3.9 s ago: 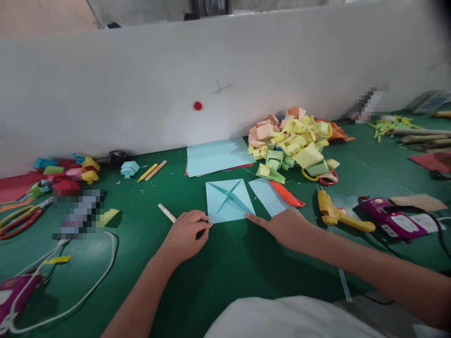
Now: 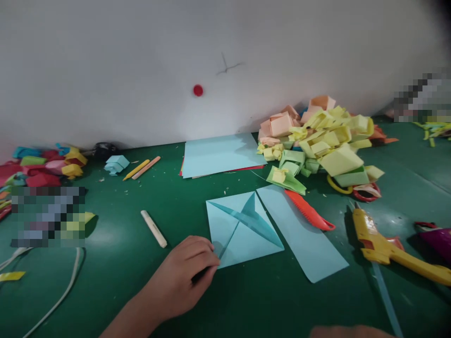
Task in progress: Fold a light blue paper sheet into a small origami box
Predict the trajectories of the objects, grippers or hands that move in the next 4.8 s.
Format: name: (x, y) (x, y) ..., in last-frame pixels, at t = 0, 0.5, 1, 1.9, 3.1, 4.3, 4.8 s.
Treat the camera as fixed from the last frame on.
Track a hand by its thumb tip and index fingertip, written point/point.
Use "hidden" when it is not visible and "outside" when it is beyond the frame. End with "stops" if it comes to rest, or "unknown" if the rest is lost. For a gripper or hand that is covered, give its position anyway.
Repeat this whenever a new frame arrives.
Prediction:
left hand: (212, 263)/(223, 266) (222, 268)/(233, 242) (225, 266)/(233, 258) (215, 263)/(228, 257) (214, 254)/(223, 255) (225, 243)/(233, 234) (227, 271)/(242, 240)

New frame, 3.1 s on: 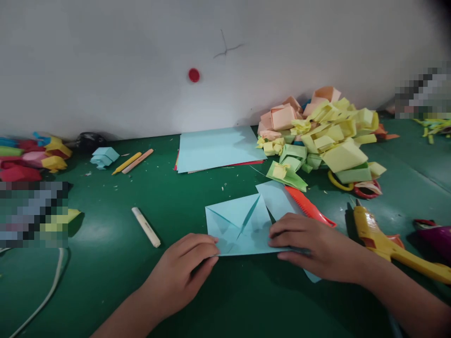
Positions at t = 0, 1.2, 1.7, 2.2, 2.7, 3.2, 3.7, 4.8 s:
left hand: (211, 255)/(222, 256) (224, 242)/(232, 233) (225, 271)/(241, 239) (231, 283)/(244, 242) (237, 291)/(245, 240) (237, 291)/(241, 240) (222, 226)/(227, 220) (225, 218)/(225, 218)
right hand: (281, 250)/(272, 248) (269, 223)/(262, 219) (269, 236)/(257, 230) (271, 241)/(255, 235) (262, 290)/(244, 244) (264, 300)/(245, 244) (264, 262)/(250, 242) (259, 215)/(257, 218)

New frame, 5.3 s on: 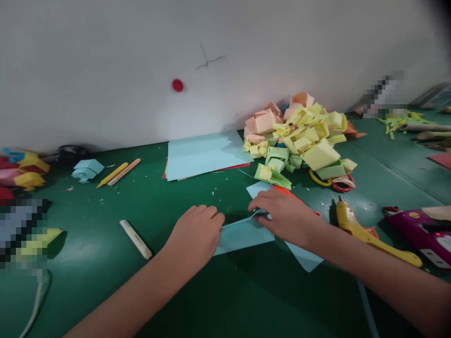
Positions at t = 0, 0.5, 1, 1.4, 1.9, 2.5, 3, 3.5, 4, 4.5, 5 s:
light blue origami paper square: (240, 233) (241, 236) (242, 253) (242, 258) (240, 261) (240, 259) (247, 260) (243, 258) (242, 252) (236, 252) (239, 257)
left hand: (217, 229)/(216, 234) (216, 228)/(214, 232) (221, 250)/(232, 236) (238, 270)/(241, 246) (231, 270)/(239, 248) (230, 281)/(242, 249) (236, 291)/(246, 250) (221, 290)/(232, 252) (203, 255)/(213, 228) (202, 263)/(215, 270) (208, 282)/(225, 281)
right hand: (258, 216)/(252, 217) (261, 218)/(261, 220) (272, 256)/(246, 238) (267, 269)/(241, 253) (270, 280)/(242, 266) (269, 291)/(240, 270) (276, 275)/(254, 243) (280, 309)/(257, 261) (276, 240)/(259, 232) (269, 231)/(255, 224) (271, 233)/(256, 216)

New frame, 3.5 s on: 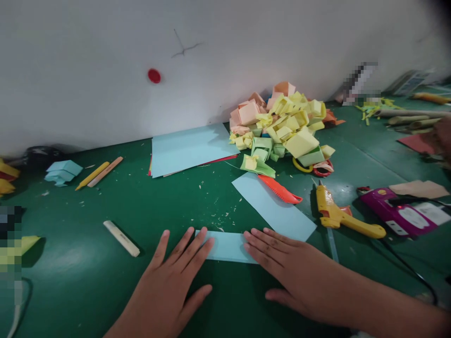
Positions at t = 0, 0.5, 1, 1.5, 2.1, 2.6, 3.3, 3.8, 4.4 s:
light blue origami paper square: (230, 247) (227, 241) (222, 242) (225, 246) (225, 243) (224, 244) (210, 246) (218, 237) (214, 232)
left hand: (210, 278)/(219, 242) (190, 247)/(196, 220) (189, 256)/(202, 261) (196, 272)/(212, 269) (187, 264)/(208, 255) (188, 263)/(209, 258) (217, 292)/(227, 278) (201, 270)/(213, 266) (197, 253)/(197, 235)
right hand: (264, 289)/(243, 249) (260, 227)/(245, 221) (254, 220)/(241, 214) (256, 221)/(242, 206) (258, 225)/(238, 208) (255, 224)/(239, 210) (256, 226)/(234, 224) (251, 245)/(244, 243) (242, 239)/(244, 240)

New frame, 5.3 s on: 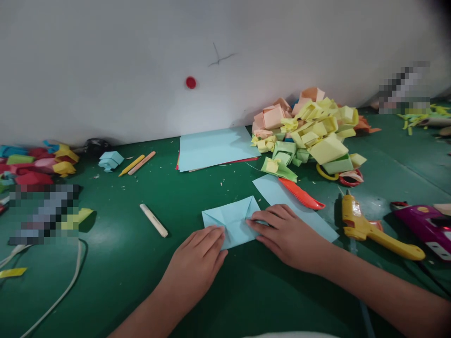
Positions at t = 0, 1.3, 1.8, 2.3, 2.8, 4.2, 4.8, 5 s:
light blue origami paper square: (234, 223) (235, 220) (234, 223) (233, 221) (234, 223) (238, 237) (237, 240) (239, 240)
left hand: (223, 249)/(229, 237) (238, 290)/(243, 242) (225, 278)/(236, 247) (233, 233)/(224, 238) (226, 229)/(231, 217) (238, 249)/(237, 227) (232, 290)/(240, 247) (223, 269)/(234, 244)
right hand: (260, 236)/(248, 226) (256, 294)/(237, 244) (263, 284)/(242, 242) (243, 215)/(232, 202) (237, 211)/(227, 195) (258, 248)/(242, 230) (271, 253)/(247, 234) (269, 247)/(246, 231)

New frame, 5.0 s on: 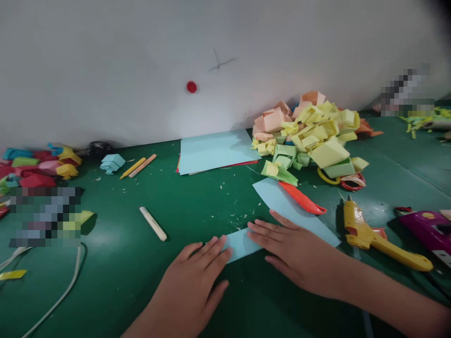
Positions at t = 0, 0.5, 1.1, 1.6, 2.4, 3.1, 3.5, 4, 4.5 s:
light blue origami paper square: (237, 245) (239, 244) (239, 245) (239, 243) (244, 242) (241, 221) (234, 222) (232, 221) (236, 224)
left hand: (221, 274)/(233, 249) (220, 238)/(234, 225) (221, 246)/(223, 236) (216, 237)/(216, 238) (202, 235)/(214, 227) (218, 247)/(228, 231) (224, 254)/(226, 239) (210, 244)/(218, 245) (224, 257)/(242, 245)
right hand: (268, 252)/(245, 235) (255, 236)/(243, 225) (267, 242)/(261, 246) (267, 257)/(249, 248) (298, 289)/(292, 296) (272, 256)/(253, 226) (265, 246)/(248, 242) (267, 233)/(256, 234) (265, 254)/(244, 243)

